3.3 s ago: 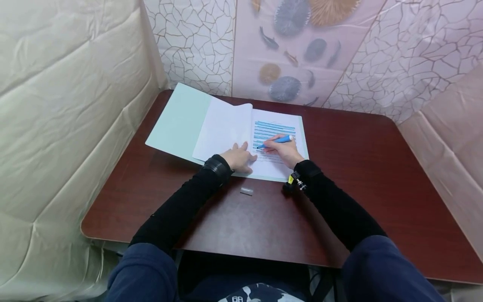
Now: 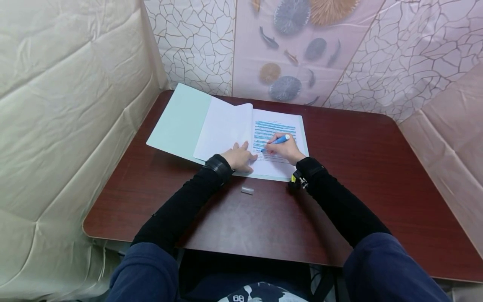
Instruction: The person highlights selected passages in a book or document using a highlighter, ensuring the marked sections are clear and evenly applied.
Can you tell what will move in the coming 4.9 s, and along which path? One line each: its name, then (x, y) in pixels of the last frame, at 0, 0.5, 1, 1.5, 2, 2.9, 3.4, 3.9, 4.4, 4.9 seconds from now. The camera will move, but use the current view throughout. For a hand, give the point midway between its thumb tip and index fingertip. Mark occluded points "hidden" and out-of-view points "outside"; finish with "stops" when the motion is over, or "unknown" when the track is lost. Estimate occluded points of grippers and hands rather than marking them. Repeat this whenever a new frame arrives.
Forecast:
blue highlighter: (276, 143) (277, 142) (279, 143) (280, 143) (282, 143) (283, 143) (285, 142) (286, 142) stops
right hand: (271, 146) (272, 146) (274, 146) (275, 146) (276, 147) (278, 147) (279, 147) (280, 147) stops

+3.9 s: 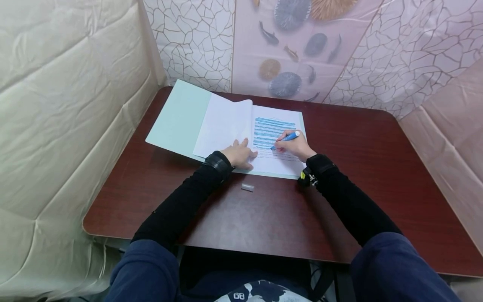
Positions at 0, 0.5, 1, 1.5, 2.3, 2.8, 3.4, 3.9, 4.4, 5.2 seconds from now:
blue highlighter: (286, 139) (287, 140) (290, 140) (291, 140) (293, 141) (294, 141) (296, 140) (297, 141) stops
right hand: (281, 144) (282, 144) (284, 145) (286, 145) (287, 145) (288, 145) (290, 145) (291, 145) stops

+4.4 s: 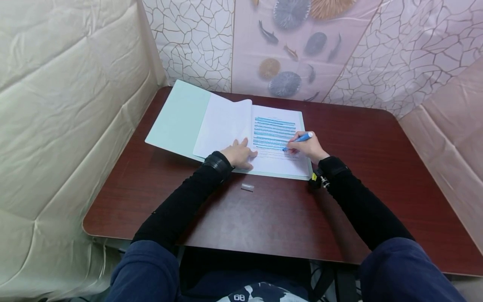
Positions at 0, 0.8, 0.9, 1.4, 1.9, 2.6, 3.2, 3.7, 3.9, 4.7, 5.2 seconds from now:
blue highlighter: (298, 141) (300, 140) (300, 140) (302, 141) (304, 141) (307, 142) (310, 142) (311, 142) stops
right hand: (293, 145) (295, 145) (295, 145) (296, 146) (299, 146) (301, 146) (303, 146) (305, 146) stops

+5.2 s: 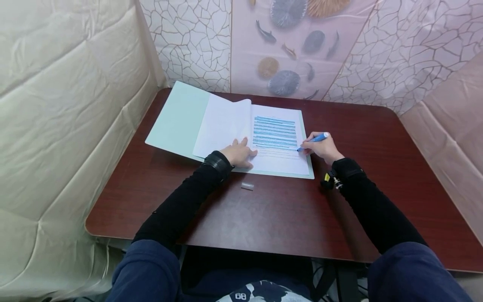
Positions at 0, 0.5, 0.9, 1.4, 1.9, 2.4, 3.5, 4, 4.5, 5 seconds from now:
blue highlighter: (313, 141) (317, 138) (317, 136) (314, 133) (312, 133) (308, 131) (300, 129) (296, 130) (293, 131) (292, 131)
clear highlighter cap: (248, 186) (248, 186) (248, 186) (248, 186) (250, 188) (260, 164) (260, 139) (262, 137) (264, 136) (268, 135)
left hand: (260, 159) (260, 159) (261, 159) (264, 173) (256, 190) (265, 165) (266, 140) (270, 139) (271, 139) (276, 137)
right hand: (308, 145) (309, 140) (310, 135) (308, 130) (306, 131) (303, 128) (298, 125) (295, 127) (292, 129) (291, 128)

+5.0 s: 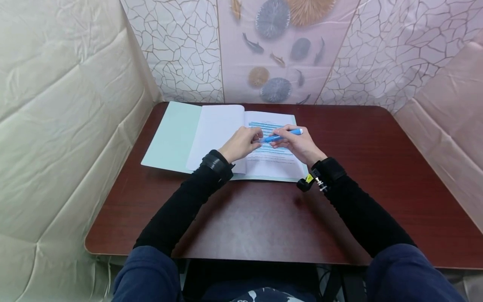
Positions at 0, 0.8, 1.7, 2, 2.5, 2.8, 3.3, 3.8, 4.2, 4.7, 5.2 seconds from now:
blue highlighter: (281, 136) (285, 134) (284, 135) (279, 146) (309, 128) (323, 136) (333, 139) (331, 138) stops
clear highlighter cap: (261, 141) (266, 139) (263, 138) (260, 144) (298, 118) (316, 121) (327, 127) (325, 130) stops
left hand: (267, 143) (271, 142) (268, 140) (264, 143) (254, 142) (248, 143) (245, 146) (246, 147) (244, 147) (238, 143) (232, 141)
right hand: (280, 133) (283, 134) (282, 134) (284, 144) (312, 131) (323, 136) (333, 140) (333, 142) (327, 135) (271, 143) (239, 162)

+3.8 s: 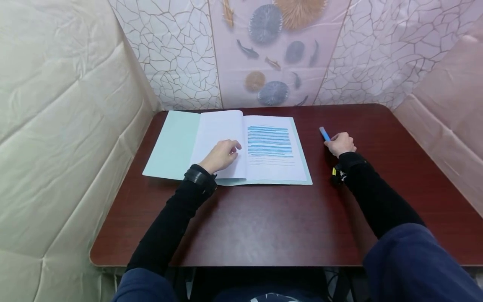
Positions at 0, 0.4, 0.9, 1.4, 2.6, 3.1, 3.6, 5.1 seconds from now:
white printed sheet: (218, 136) (218, 136) (218, 136) (218, 136) (225, 139) (234, 128) (257, 137) (270, 147)
white printed sheet: hidden hidden hidden hidden hidden (215, 152) (221, 143) (221, 143)
left hand: (244, 151) (242, 151) (236, 147) (230, 146) (220, 136) (208, 121) (209, 128) (207, 136)
right hand: (332, 142) (325, 135) (269, 146) (237, 166) (233, 159) (241, 150) (272, 127) (233, 170)

